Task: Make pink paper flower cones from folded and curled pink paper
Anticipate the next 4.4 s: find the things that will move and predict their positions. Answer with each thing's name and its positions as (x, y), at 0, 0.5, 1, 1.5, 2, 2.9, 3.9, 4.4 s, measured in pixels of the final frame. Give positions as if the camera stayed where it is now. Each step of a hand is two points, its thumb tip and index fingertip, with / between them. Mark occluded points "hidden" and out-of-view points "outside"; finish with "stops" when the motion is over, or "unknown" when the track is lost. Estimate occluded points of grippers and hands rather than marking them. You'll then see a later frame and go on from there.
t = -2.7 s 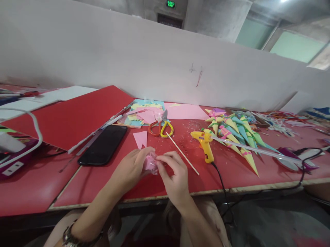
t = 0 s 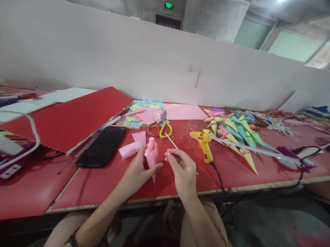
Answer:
small plastic bag of pink beads: (130, 150) (130, 150) (130, 150) (130, 150) (130, 150) (137, 150) (150, 167) (149, 163)
pink paper flower cone: (152, 156) (157, 162) (156, 162) (156, 162) (154, 159) (156, 151) stops
left hand: (161, 161)/(155, 147) (164, 166)/(163, 156) (165, 168)/(162, 157) (166, 168)/(162, 160) (160, 164)/(159, 149) (140, 153)/(136, 147) (158, 170)/(153, 160) (157, 166)/(149, 155)
right hand: (169, 154)/(167, 152) (162, 161)/(157, 159) (164, 159)/(159, 156) (163, 160)/(162, 154) (167, 158)/(167, 151) (168, 160)/(165, 155) (155, 165)/(150, 163) (165, 155)/(162, 159)

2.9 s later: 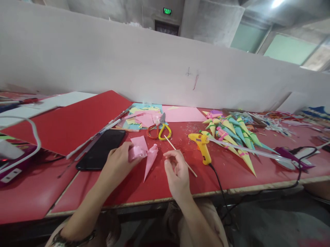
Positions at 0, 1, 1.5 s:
small plastic bag of pink beads: (137, 153) (149, 169) (147, 166)
left hand: (140, 156)/(135, 149) (157, 172)/(152, 162) (156, 168)/(149, 157)
right hand: (167, 162)/(163, 157) (154, 167)/(149, 166) (164, 158)/(161, 161)

